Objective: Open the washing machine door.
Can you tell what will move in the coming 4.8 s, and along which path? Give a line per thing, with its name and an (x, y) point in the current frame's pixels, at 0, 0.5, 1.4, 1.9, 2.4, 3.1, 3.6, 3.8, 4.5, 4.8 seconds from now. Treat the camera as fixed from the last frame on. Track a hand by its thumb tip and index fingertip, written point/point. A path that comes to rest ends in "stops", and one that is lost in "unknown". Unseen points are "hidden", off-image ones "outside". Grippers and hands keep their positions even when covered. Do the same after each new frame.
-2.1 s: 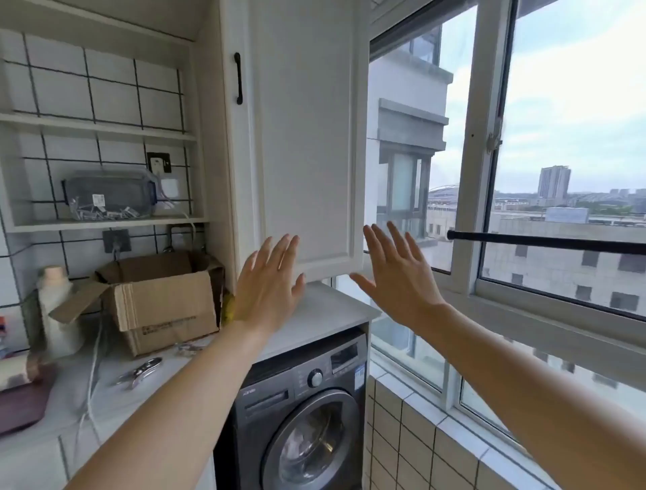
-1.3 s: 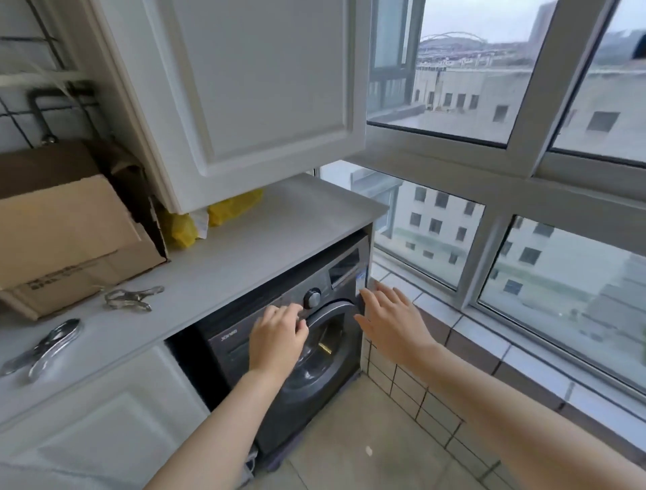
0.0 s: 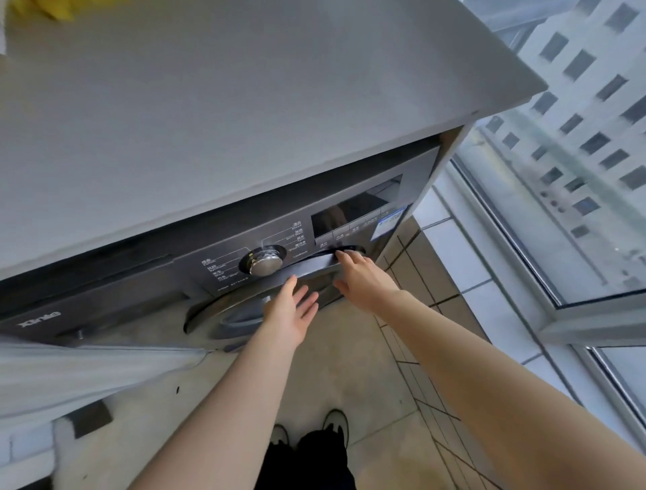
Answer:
round washing machine door: (275, 298) (273, 305) (279, 334) (269, 381) (243, 423) (195, 436) (175, 428) (170, 433) (150, 436) (150, 436)
left hand: (299, 277)/(300, 285) (299, 272)/(304, 281) (302, 354)/(292, 355) (264, 440)/(243, 421) outside outside outside outside (259, 359)/(264, 343) (261, 320)/(259, 302)
right hand: (335, 280)/(339, 248) (336, 272)/(335, 250) (346, 366)/(354, 346) (305, 479)/(318, 452) outside outside outside/(164, 489) outside/(205, 462) (309, 337)/(309, 322) (297, 304)/(296, 285)

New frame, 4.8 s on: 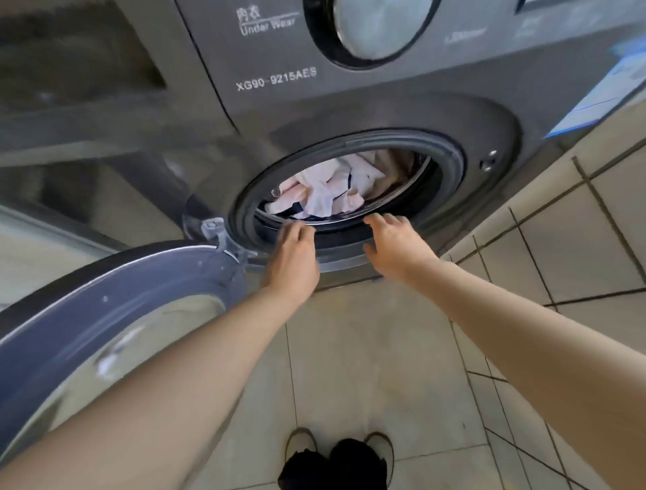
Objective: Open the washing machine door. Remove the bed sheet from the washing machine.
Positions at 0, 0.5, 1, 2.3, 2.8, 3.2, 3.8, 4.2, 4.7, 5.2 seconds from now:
pink bed sheet with navy trim: (323, 188) (323, 188) (316, 170) (322, 239) (330, 283) (345, 297) (338, 303) (279, 353) (228, 406) (242, 391)
left hand: (307, 257)/(308, 230) (313, 210)/(297, 157) (301, 186)/(305, 169) (329, 320)/(338, 313) (292, 314)/(293, 320) (288, 296)/(317, 320) (374, 315)/(356, 326) (321, 376)/(309, 366) outside/(237, 461) (246, 472)/(231, 428)
right hand: (366, 244)/(369, 216) (327, 210)/(350, 168) (323, 202)/(340, 156) (316, 266)/(359, 222) (365, 300)/(364, 298) (378, 307)/(381, 285) (370, 433)/(337, 358) (376, 410)/(336, 341) (317, 380)/(251, 368) (320, 366)/(283, 374)

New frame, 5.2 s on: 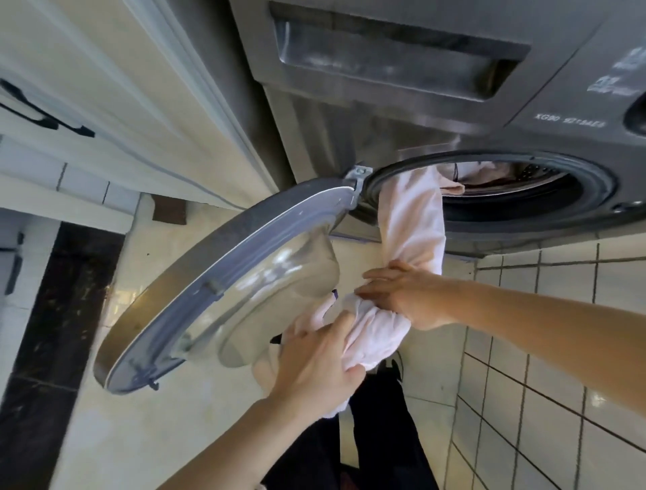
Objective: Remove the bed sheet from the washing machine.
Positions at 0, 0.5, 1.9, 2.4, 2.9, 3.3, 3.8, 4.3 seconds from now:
pink bed sheet with navy trim: (373, 313) (414, 301) (320, 373) (317, 339) (335, 342) (314, 362) (306, 374) (326, 377)
left hand: (355, 362)/(351, 332) (386, 363)/(420, 304) (226, 460)/(253, 424) (260, 405)/(270, 371) (271, 357)/(280, 365) (275, 393)/(234, 379) (248, 429)/(242, 370) (253, 457)/(256, 405)
right hand: (398, 312)/(364, 306) (427, 316)/(421, 293) (404, 332)/(404, 323) (363, 329)/(351, 288) (333, 394)/(309, 355) (327, 474)/(289, 429) (369, 335)/(309, 303) (397, 331)/(361, 299)

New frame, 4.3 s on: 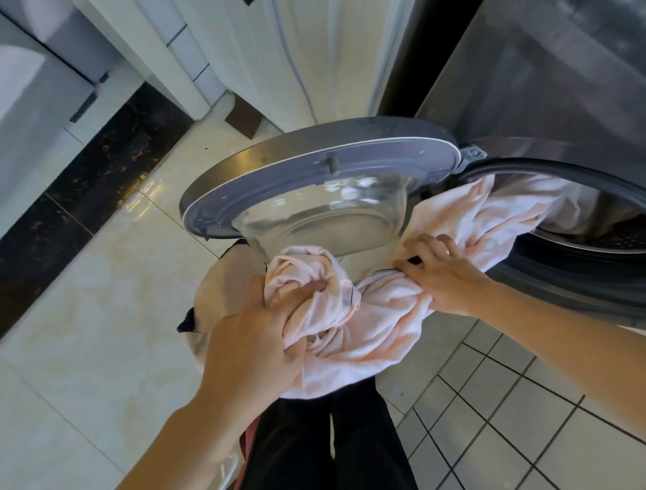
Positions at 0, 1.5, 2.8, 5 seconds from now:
pink bed sheet with navy trim: (358, 308) (366, 300) (381, 301) (435, 290)
left hand: (299, 324)/(315, 289) (325, 315)/(305, 289) (355, 302)/(338, 249) (380, 290)/(348, 243)
right hand: (424, 309)/(403, 268) (384, 306)/(377, 273) (410, 336)/(393, 275) (499, 277)/(499, 235)

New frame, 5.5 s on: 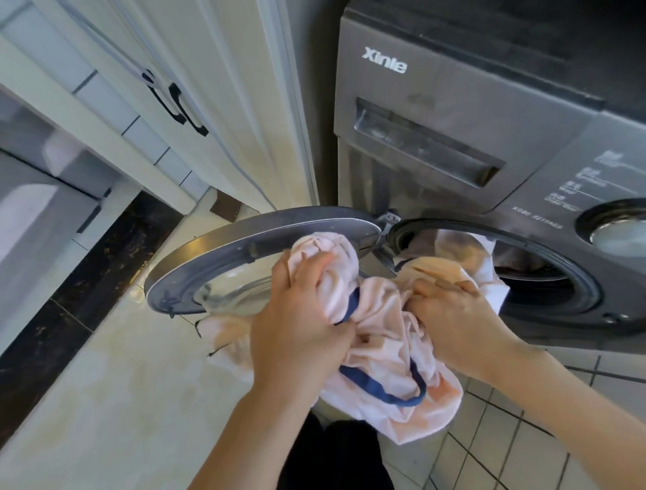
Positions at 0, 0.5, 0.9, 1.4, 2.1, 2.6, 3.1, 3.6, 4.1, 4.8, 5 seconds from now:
pink bed sheet with navy trim: (378, 338) (376, 334) (371, 338) (387, 349) (365, 350) (347, 346) (335, 348) (326, 358) (321, 344) (273, 320) (248, 294)
left hand: (354, 313)/(335, 250) (356, 319)/(337, 256) (350, 317)/(339, 262) (414, 377)/(387, 283) (351, 342)/(333, 309) (336, 343)/(324, 298) (308, 342)/(300, 305) (290, 347)/(282, 321) (260, 344)/(231, 304) (186, 331)/(148, 294) (161, 298)/(126, 253)
right hand: (411, 320)/(408, 327) (412, 327)/(391, 283) (386, 329)/(364, 289) (372, 318)/(374, 278) (392, 369)/(360, 286) (388, 328)/(361, 277) (431, 335)/(395, 288) (420, 351)/(414, 344) (441, 350)/(443, 339) (407, 324)/(430, 311) (370, 297)/(401, 284)

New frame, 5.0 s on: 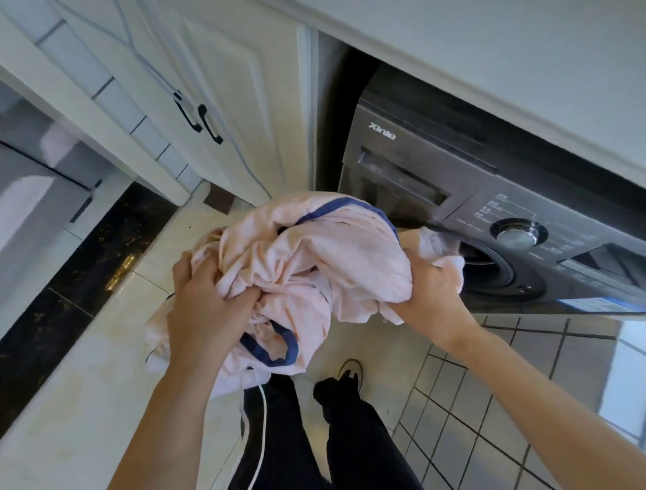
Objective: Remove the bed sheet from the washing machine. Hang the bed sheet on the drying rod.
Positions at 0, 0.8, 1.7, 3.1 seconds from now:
pink bed sheet with navy trim: (303, 273) (195, 244) (45, 173) hidden
left hand: (255, 275)/(225, 249) (129, 241)/(120, 189) outside unknown
right hand: (374, 274)/(391, 266) (311, 296)/(331, 251) (345, 306)/(201, 40) unknown

